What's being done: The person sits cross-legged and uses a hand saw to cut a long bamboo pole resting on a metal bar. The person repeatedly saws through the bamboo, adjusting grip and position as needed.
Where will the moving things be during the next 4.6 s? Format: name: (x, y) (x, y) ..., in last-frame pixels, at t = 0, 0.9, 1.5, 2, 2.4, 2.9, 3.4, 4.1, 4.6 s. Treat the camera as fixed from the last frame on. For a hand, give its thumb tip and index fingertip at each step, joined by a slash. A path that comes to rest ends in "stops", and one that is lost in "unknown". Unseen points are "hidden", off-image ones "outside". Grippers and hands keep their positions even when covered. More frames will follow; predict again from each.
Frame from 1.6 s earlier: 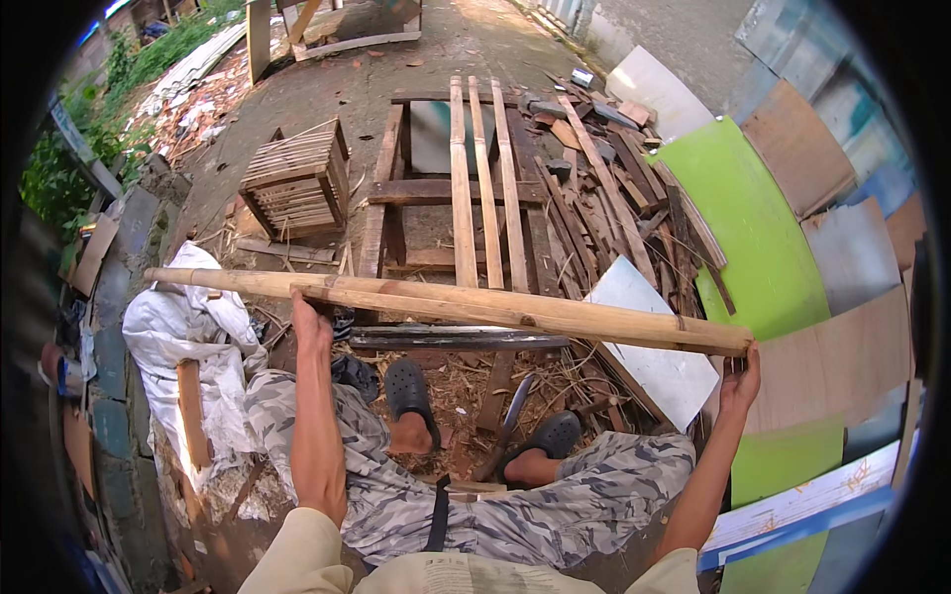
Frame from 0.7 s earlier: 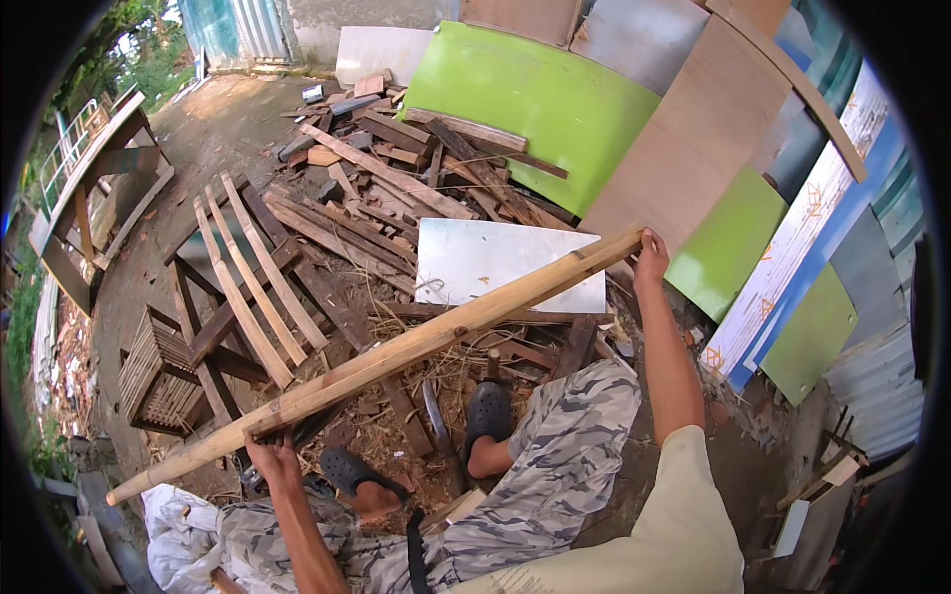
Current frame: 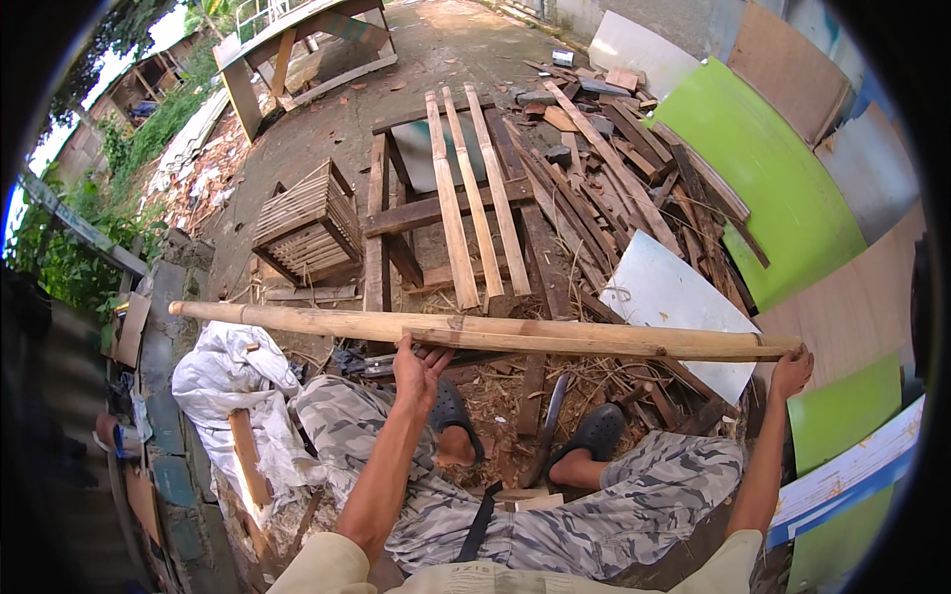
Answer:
long bamboo pole: (483, 333) (520, 329) (536, 321) (483, 322) (466, 324) (448, 330) (445, 337) stops
thin bamboo strip: (617, 349) (634, 337) (657, 324) (612, 329) (598, 334) (577, 339) (581, 349) (510, 195) (514, 212)
left hand: (404, 332)/(424, 331) (404, 329)/(420, 330) (402, 323)/(390, 332) (419, 337)/(414, 305) (408, 324)/(410, 305) (408, 336)/(412, 311) (413, 348)/(416, 316) stops
right hand: (793, 350)/(806, 342) (558, 353)/(554, 321) (564, 332)/(549, 310) (573, 332)/(554, 311) (582, 336)/(560, 314) (585, 344)/(563, 322) (583, 356)/(566, 335) (585, 264)/(586, 236) (537, 199)/(555, 176)

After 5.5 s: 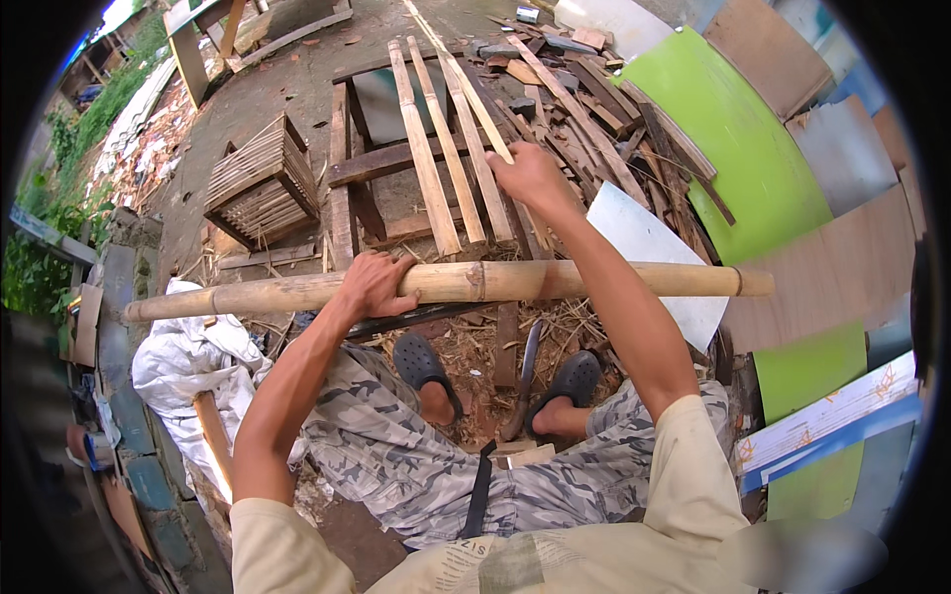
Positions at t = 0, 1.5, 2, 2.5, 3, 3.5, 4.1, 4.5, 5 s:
long bamboo pole: (450, 282) (461, 275) (458, 277) (462, 274) (407, 301) (392, 318) (445, 272) (506, 262) (512, 290)
thin bamboo strip: (462, 77) (510, 167) stops
left hand: (414, 296)/(405, 263) (414, 293)/(412, 260) (419, 293)/(413, 260) (419, 290)/(411, 263) (350, 325)/(349, 275) (342, 345)/(333, 312) (394, 298)/(397, 268) (465, 288)/(460, 252) (462, 305)/(462, 273)
right hand: (490, 157)/(510, 161) (612, 346)/(620, 344) (707, 400)/(710, 401) (654, 368)/(659, 364) (566, 344)/(568, 336) (573, 360)/(575, 352) (642, 348)/(646, 339) (658, 348)/(659, 351) (598, 424)/(600, 432)

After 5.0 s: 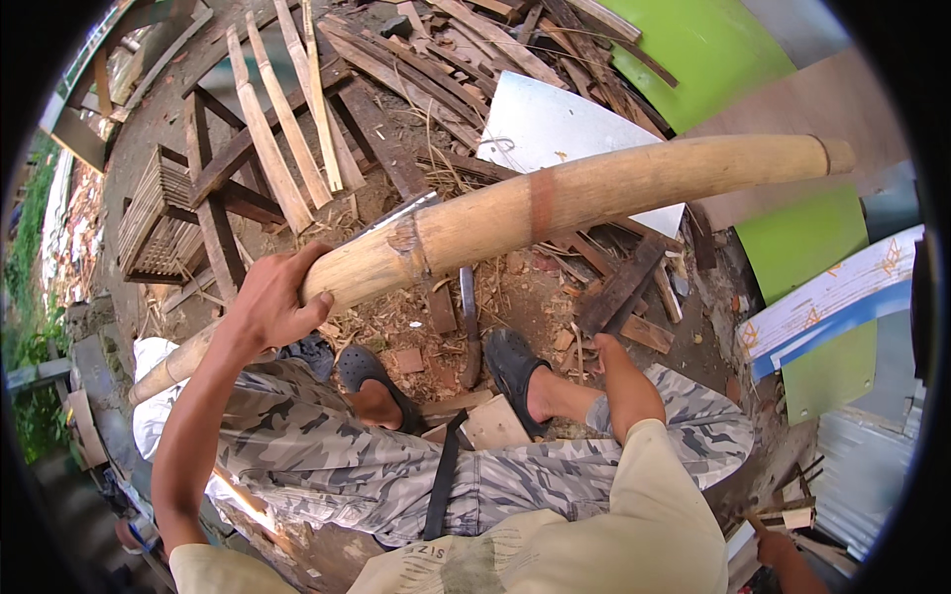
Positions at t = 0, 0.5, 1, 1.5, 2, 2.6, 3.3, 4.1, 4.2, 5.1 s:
long bamboo pole: (389, 255) (369, 273) (317, 277) (331, 255) (345, 237) (366, 234) (378, 236) (354, 244) (356, 243) (367, 243)
hand saw with wooden handle: hidden hidden (686, 250) (684, 336) (469, 309) (448, 341) (447, 335) (422, 268) (425, 269) (529, 329)
left hand: (325, 302)/(325, 255) (336, 298)/(315, 274) (346, 268)/(319, 254) (373, 232)/(356, 223) (381, 212)/(367, 203) (388, 219)/(365, 219) (392, 221)/(366, 224) (401, 209)/(365, 233) stops
right hand: (584, 340)/(590, 346) (598, 344)/(606, 348) (688, 270)/(683, 273) (677, 350)/(677, 341) (489, 386)/(510, 348) (467, 414)/(482, 376) (460, 414)/(476, 374) (440, 357)/(459, 307) (446, 364)/(466, 315) (533, 451)/(558, 417)

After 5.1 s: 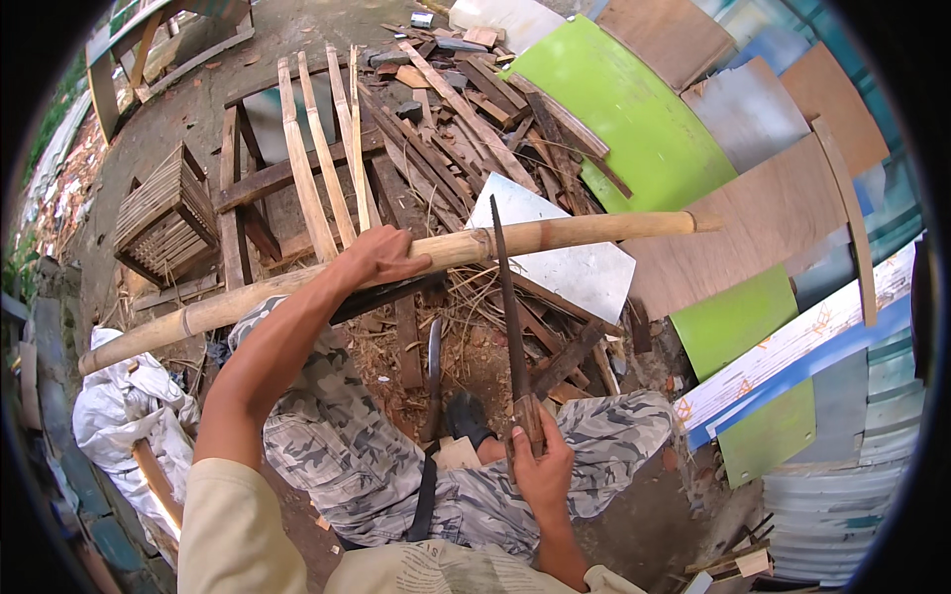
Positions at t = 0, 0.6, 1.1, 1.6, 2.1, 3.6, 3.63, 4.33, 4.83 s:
long bamboo pole: (421, 255) (411, 260) (395, 262) (400, 258) (348, 269) stops
thin bamboo strip: (358, 138) (358, 138) (358, 138) (358, 138) (358, 138) (298, 121) (297, 122) (260, 132) (245, 149)
flat bamboo slat: (300, 163) (300, 163) (300, 163) (300, 163) (300, 163) (245, 149) (243, 150) (231, 157) (229, 151)
flat bamboo slat: (322, 151) (322, 151) (322, 151) (322, 151) (322, 151) (258, 149) (256, 150) (238, 158) (234, 153)
flat bamboo slat: (348, 138) (348, 138) (348, 138) (348, 138) (348, 138) (310, 115) (309, 115) (265, 130) (251, 139)
hand saw with wooden handle: (514, 334) (500, 332) (493, 316) (487, 310) (477, 294) (440, 281) (440, 277) (424, 272) (419, 268)
left hand: (426, 256)/(389, 264) (428, 245)/(398, 259) (415, 246)/(388, 262) (419, 243)/(398, 252) (404, 201)/(351, 172) (272, 190)/(239, 183) (271, 191)/(239, 185) (256, 207)/(230, 194) (252, 215)/(226, 193)
right hand: (518, 429)/(535, 404) (506, 423)/(520, 401) (505, 409)/(517, 385) (498, 401)/(507, 380) (493, 381)/(504, 357) (465, 372)/(476, 345) (466, 371)/(476, 346) (454, 362)/(464, 336) (448, 362)/(456, 340)

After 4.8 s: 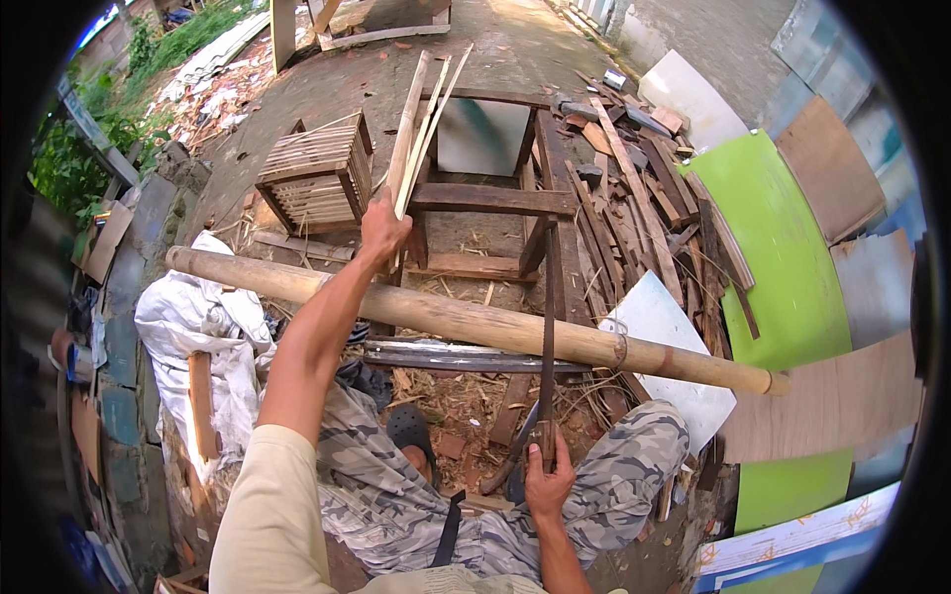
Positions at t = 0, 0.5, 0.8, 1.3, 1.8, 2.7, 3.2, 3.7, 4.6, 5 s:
long bamboo pole: (473, 324) (473, 324) (473, 324) (473, 324) (473, 324) (481, 319) (477, 303) (498, 307) (474, 288) (483, 286)
thin bamboo strip: (418, 151) (428, 157) (397, 145) (409, 124) (449, 148) (438, 160) stops
flat bamboo slat: (401, 148) (410, 160) (419, 149) (429, 124) (457, 159) (445, 168) stops
flat bamboo slat: (406, 151) (419, 153) (428, 150) (438, 126) (469, 158) (456, 173) stops
flat bamboo slat: (426, 146) (440, 156) (437, 147) (447, 123) (480, 156) (467, 174) stops
hand saw with wooden handle: (548, 349) (537, 348) (542, 350) (535, 345) (544, 352) (589, 375) (576, 379) (598, 392) (566, 375) (541, 373)
left hand: (404, 219)/(385, 186) (409, 234)/(384, 209) (394, 223)/(375, 205) (382, 196)/(374, 177) (419, 212)/(408, 181) (494, 338)/(460, 304) (488, 325)/(457, 290) (511, 319)/(497, 281) (501, 302)/(469, 284) (500, 298)/(470, 281)
right hand: (533, 448)/(550, 430) (528, 446)/(547, 426) (531, 446)/(547, 427) (527, 445)/(544, 424) (533, 449)/(551, 429) (556, 451)/(576, 435) (554, 458)/(573, 439) (565, 468)/(587, 447) (559, 476)/(583, 446) (537, 475)/(560, 440)

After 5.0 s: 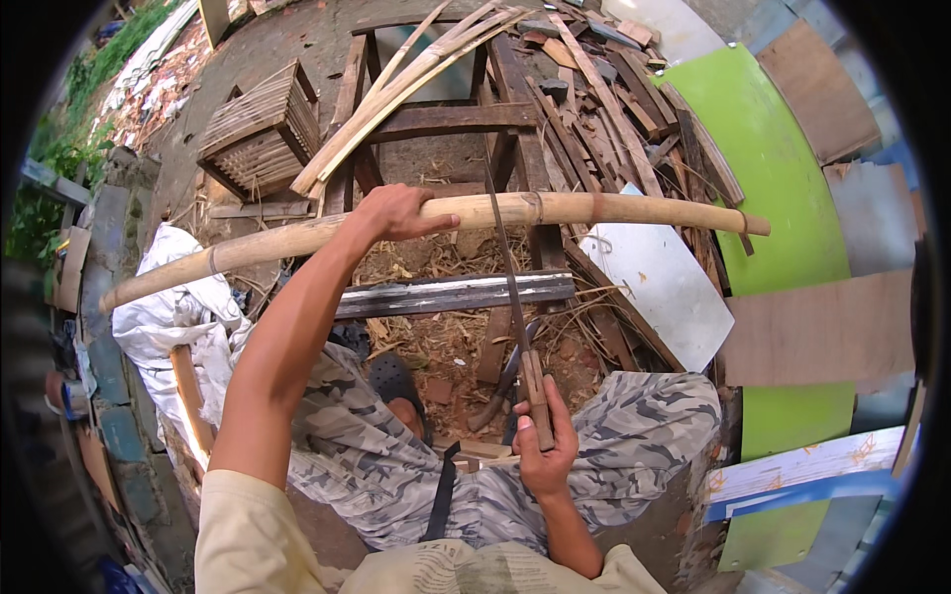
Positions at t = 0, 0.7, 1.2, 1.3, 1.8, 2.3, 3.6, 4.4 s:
long bamboo pole: (438, 214) (429, 223) (441, 205) (446, 203) (452, 200) (440, 202) (427, 202) (430, 202)
hand saw with wooden handle: (516, 304) (494, 317) (491, 312) (492, 313) (499, 306) (494, 279) (492, 291) (486, 259)
left hand: (460, 225)/(428, 211) (465, 223)/(439, 208) (464, 205)/(438, 206) (467, 203)/(423, 217) (463, 199)/(421, 210) (467, 196)/(428, 203) (464, 201)/(428, 206) (449, 220)/(427, 204)
right hand: (525, 422)/(546, 380) (504, 418)/(525, 380) (489, 413)/(513, 376) (487, 412)/(513, 376) (496, 400)/(520, 364) (499, 372)/(521, 338) (493, 388)/(514, 354) (491, 346)/(516, 307)

